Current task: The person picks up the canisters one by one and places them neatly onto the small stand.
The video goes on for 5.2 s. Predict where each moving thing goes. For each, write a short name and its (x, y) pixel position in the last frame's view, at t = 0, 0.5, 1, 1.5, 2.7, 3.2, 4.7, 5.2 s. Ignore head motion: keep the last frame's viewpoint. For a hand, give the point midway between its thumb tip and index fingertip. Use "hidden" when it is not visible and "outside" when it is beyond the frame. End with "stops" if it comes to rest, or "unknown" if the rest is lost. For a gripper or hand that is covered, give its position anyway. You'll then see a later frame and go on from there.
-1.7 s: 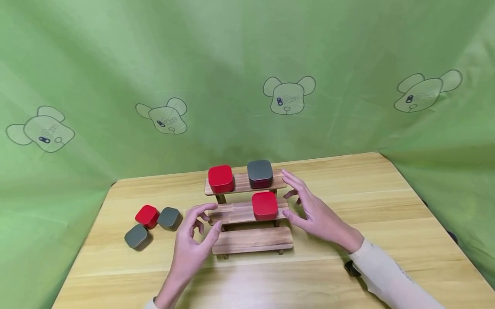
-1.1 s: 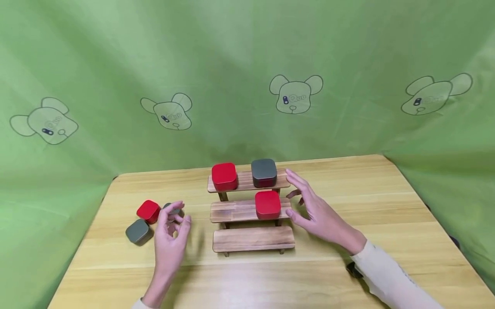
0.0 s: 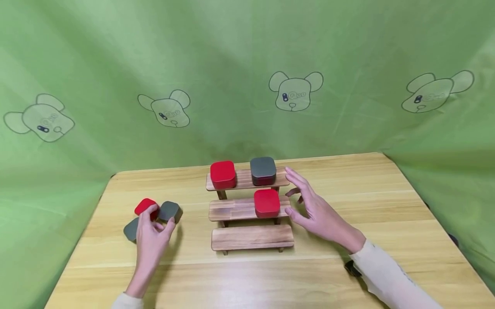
gray square canister: (170, 213) (170, 213) (171, 214) (173, 214) (180, 215) (197, 218) (223, 208) (226, 207)
left hand: (179, 212) (180, 212) (181, 215) (184, 215) (190, 217) (205, 219) (230, 209) (233, 208)

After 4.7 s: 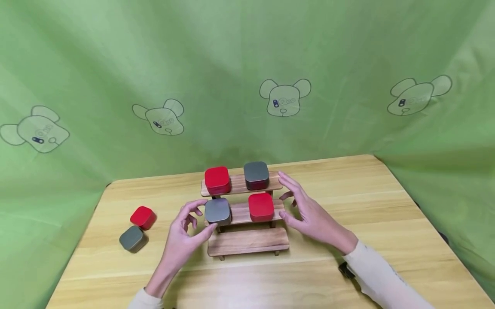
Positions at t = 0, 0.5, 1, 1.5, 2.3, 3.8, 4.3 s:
gray square canister: (133, 239) (133, 239) (133, 239) (133, 239) (133, 239) (137, 238) (158, 239)
left hand: (225, 213) (228, 212) (226, 213) (206, 216) (166, 223) (151, 237) (169, 240)

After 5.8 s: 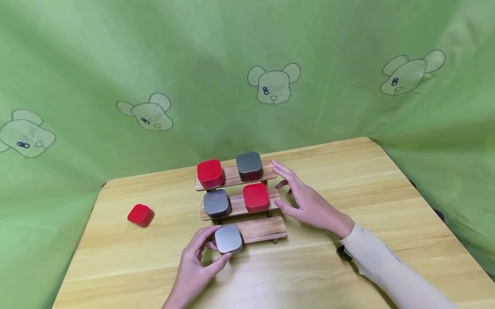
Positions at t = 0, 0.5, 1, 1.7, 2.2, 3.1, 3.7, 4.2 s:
gray square canister: (228, 239) (248, 233) (257, 230) (261, 228) stops
left hand: (239, 240) (256, 234) (265, 230) (268, 228) (260, 234) (206, 226) (161, 212) (150, 210)

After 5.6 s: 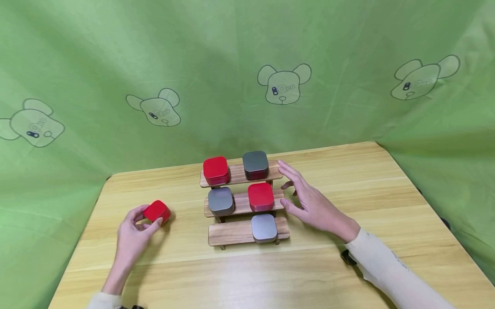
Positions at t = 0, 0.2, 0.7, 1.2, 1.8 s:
red square canister: (157, 213) (168, 216) (195, 232) (218, 234) (226, 231)
left hand: (169, 212) (180, 216) (205, 232) (227, 234) (235, 234)

